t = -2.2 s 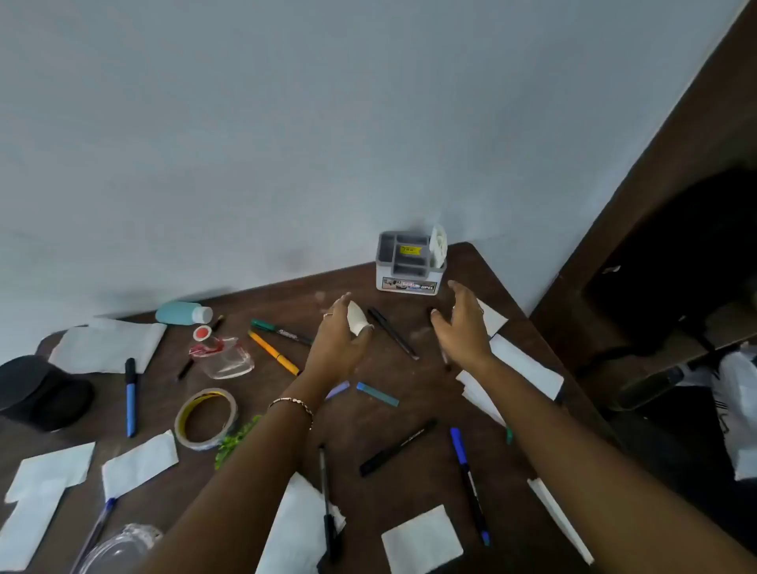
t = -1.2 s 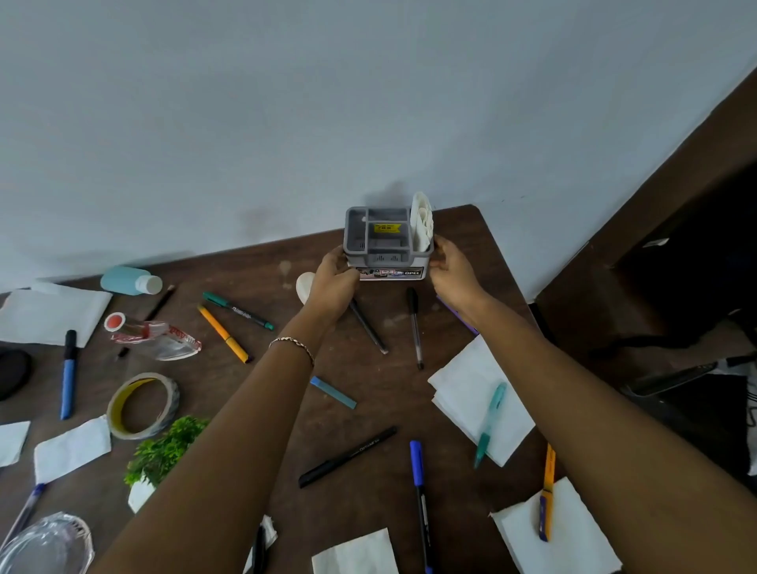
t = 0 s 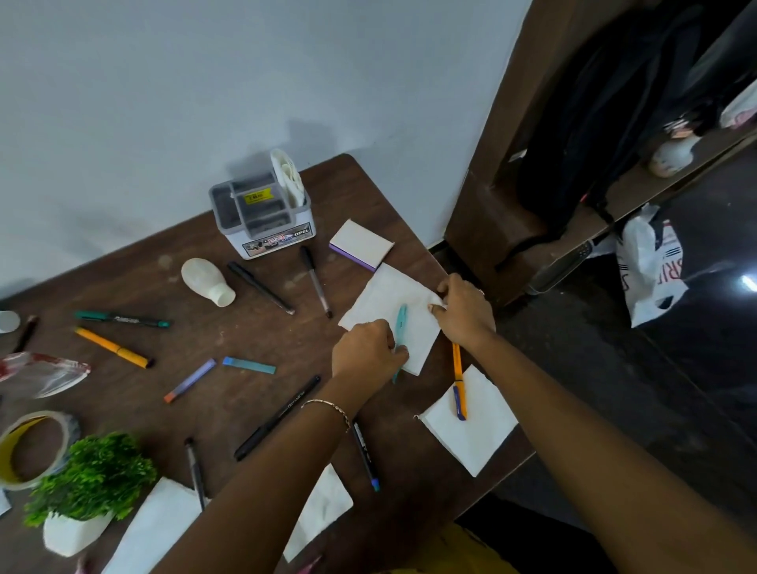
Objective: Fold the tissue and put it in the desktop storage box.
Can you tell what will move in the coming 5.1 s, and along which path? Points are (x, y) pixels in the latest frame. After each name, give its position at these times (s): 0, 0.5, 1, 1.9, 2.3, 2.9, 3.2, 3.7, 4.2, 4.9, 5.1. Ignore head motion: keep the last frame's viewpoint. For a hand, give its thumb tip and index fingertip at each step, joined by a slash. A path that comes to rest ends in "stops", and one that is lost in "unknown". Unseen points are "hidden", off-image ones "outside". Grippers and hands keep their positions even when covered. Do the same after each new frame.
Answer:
white tissue: (393, 310) (397, 310) (425, 290) (302, 288) (255, 292) (239, 233) (222, 158) (218, 131) (221, 141) (235, 148) (238, 149)
teal pen: (399, 337) (378, 338) (389, 337) stops
left hand: (403, 341)/(392, 339) (386, 334)/(369, 338) (369, 300)/(351, 319) (302, 277)/(303, 267) (264, 248)/(315, 263) (241, 224)/(264, 231) (234, 184)/(234, 184) (224, 152)/(220, 158) (218, 152)/(217, 157) (222, 155)/(216, 151) (232, 163)/(223, 156)
right hand: (429, 302)/(441, 290) (432, 292)/(436, 290) (441, 248)/(429, 244) (343, 260)/(344, 251) (282, 298)/(265, 268) (268, 248)/(275, 220) (264, 184)/(266, 172) (250, 151)/(251, 137) (248, 154)/(251, 141) (255, 172)/(260, 151) (257, 156)/(271, 145)

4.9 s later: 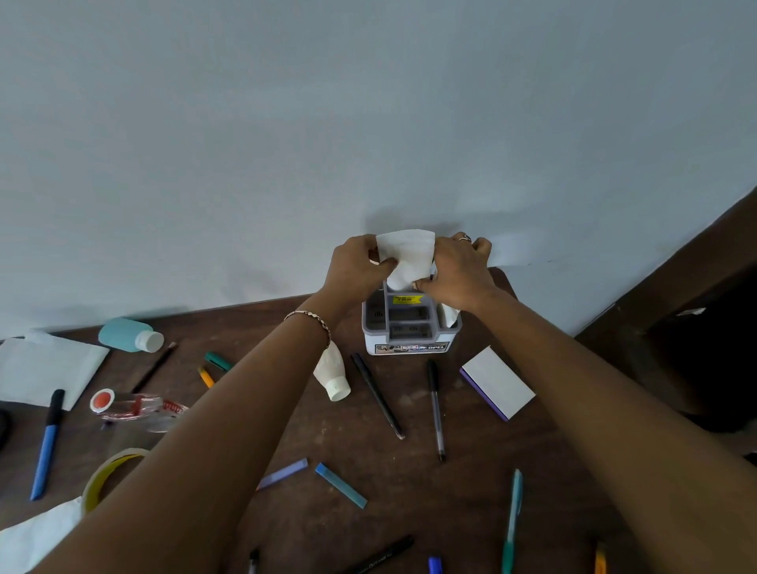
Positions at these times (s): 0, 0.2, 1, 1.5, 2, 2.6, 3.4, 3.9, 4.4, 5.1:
white tissue: outside outside outside outside outside outside outside outside outside (472, 513)
orange pen: (600, 559) (600, 559) (600, 559) (600, 559) (600, 559) (600, 559) (556, 549) (545, 549) outside outside
left hand: (392, 260)/(386, 252) (398, 268)/(389, 256) (397, 264)/(389, 255) (394, 266)/(389, 238) (429, 372)/(423, 345) outside outside outside outside/(551, 562) (435, 465)/(471, 479)
right hand: (413, 278)/(424, 257) (422, 266)/(441, 260) (416, 271)/(425, 258) (421, 283)/(428, 249) (493, 404)/(521, 356) outside outside outside outside (509, 548)/(489, 500)

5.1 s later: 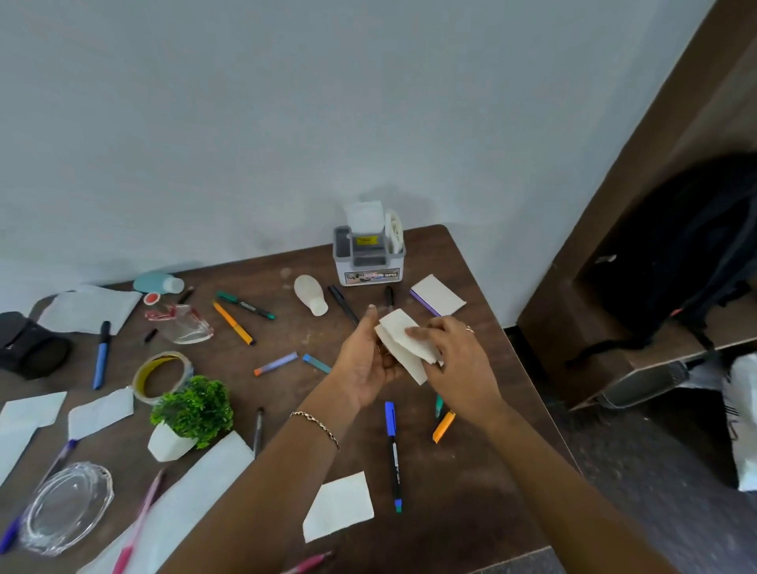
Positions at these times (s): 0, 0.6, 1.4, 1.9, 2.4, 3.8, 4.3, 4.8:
white tissue: (405, 343) (382, 289) (370, 236) (374, 242) (372, 246) (373, 235) stops
small white tissue: (338, 505) (338, 505) (338, 505) (338, 505) (338, 505) (338, 505) (342, 495) (327, 412)
left hand: (377, 308)/(404, 325) (371, 268)/(379, 270) (356, 223)/(352, 222) (361, 224)/(360, 222) (358, 227)/(357, 225) (300, 451)/(285, 443) (322, 503)/(300, 494) (315, 413)/(301, 404)
right hand: (426, 355)/(412, 327) (379, 279)/(391, 249) (371, 225)/(376, 220) (377, 231)/(381, 227) (379, 233)/(383, 229) (350, 436)/(341, 419) (347, 487)/(343, 473) (330, 423)/(334, 404)

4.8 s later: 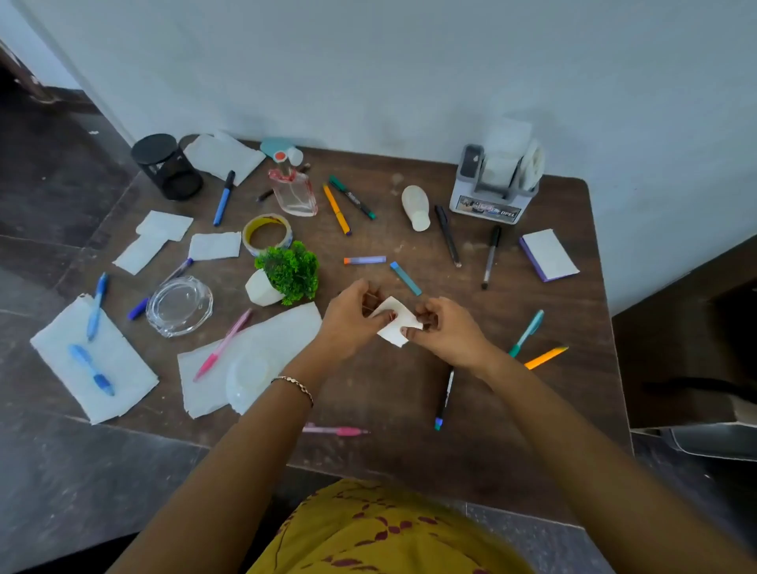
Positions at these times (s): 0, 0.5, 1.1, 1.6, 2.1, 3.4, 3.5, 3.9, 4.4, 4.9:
small white tissue: (396, 321) (466, 211) (497, 163) (494, 164) (500, 170) (500, 169) (499, 169) (503, 168) (499, 167) (493, 174)
left hand: (393, 314)/(382, 301) (464, 202)/(467, 179) (477, 170)/(483, 159) (488, 172)/(485, 145) (494, 166)/(494, 149) (497, 160)/(495, 159) (497, 161)/(494, 158) (498, 155)/(499, 151) (496, 157)/(493, 137) (448, 169)/(442, 152)
right hand: (403, 329)/(410, 314) (473, 210)/(477, 205) (520, 164)/(514, 157) (517, 170)/(509, 159) (518, 174)/(511, 168) (517, 168)/(519, 161) (521, 168)/(519, 163) (525, 163)/(521, 157) (533, 158)/(525, 149) (487, 185)/(486, 160)

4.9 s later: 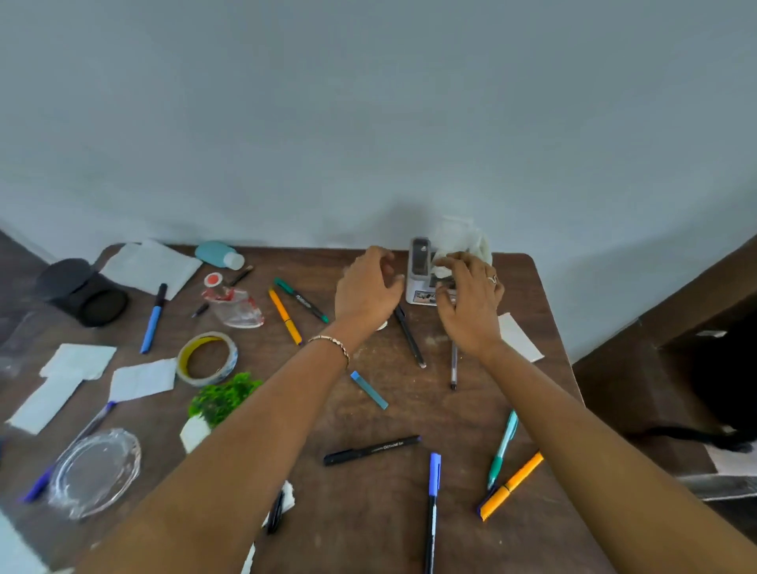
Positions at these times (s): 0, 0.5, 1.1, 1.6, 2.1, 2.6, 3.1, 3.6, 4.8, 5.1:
large white tissue: (278, 503) (278, 503) (278, 503) (278, 503) (260, 455) (261, 462) (252, 465) (281, 436) (396, 348) (402, 351)
pink pen: hidden (109, 560) (109, 560) (150, 507) (158, 457) (177, 454) stops
white scalloped bowl: hidden hidden (209, 558) (209, 558) (209, 558) (220, 558) (226, 546) (223, 537) (208, 518) (208, 518)
clear pen with black cap: (276, 509) (276, 509) (276, 509) (322, 403) (310, 470) stops
left hand: (400, 276)/(392, 258) (247, 431)/(232, 414) (151, 564)/(156, 530) (141, 548)/(159, 517) (132, 509)/(143, 487) (223, 555)/(188, 507) outside/(185, 516) outside/(179, 515) (297, 430)/(277, 406) (327, 422)/(363, 407)
right hand: (442, 289)/(438, 263) (292, 425)/(281, 405) (248, 528)/(244, 501) (244, 478)/(255, 447) (253, 465)/(255, 452) (242, 477)/(245, 467) (241, 489)/(245, 480) (276, 454)/(277, 445) (401, 383)/(393, 364) (411, 396)/(397, 385)

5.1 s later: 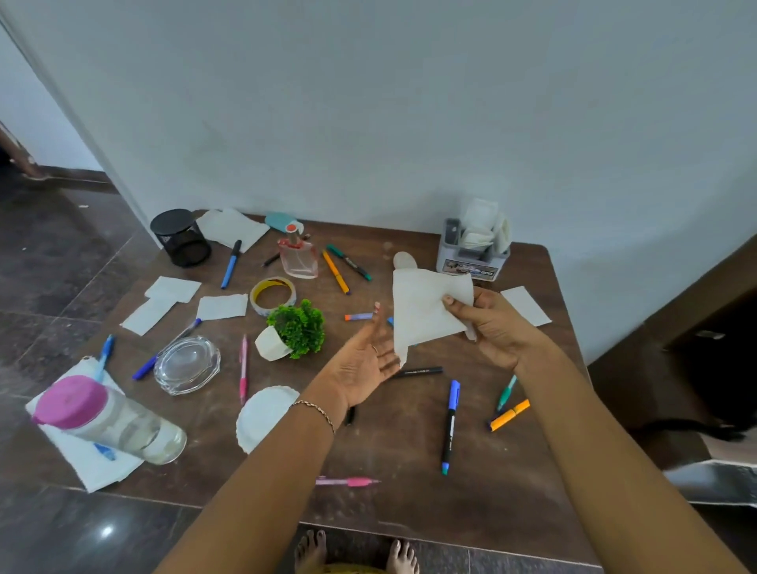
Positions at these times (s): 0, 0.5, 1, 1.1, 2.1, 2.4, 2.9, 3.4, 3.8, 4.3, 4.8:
large white tissue: (429, 308) (426, 318) (419, 327) (419, 325) (437, 283) (445, 260) (476, 238) (482, 227) (475, 233) (476, 239) (473, 253)
left hand: (387, 305)/(404, 323) (385, 302)/(413, 314) (390, 313)/(397, 309) (389, 311)/(399, 310) (429, 278)/(435, 286) (446, 260)/(456, 267) (473, 232)/(481, 234) (459, 244)/(469, 234) (470, 246)/(470, 235) (471, 248)/(472, 238) (468, 261)/(461, 249)
right hand: (446, 302)/(436, 294) (437, 307)/(432, 305) (433, 325)/(431, 316) (433, 328)/(430, 320) (446, 275)/(450, 270) (438, 273)/(442, 263) (480, 249)/(493, 235) (489, 238)/(491, 229) (488, 244)/(487, 239) (489, 249)/(486, 241) (498, 263)/(486, 253)

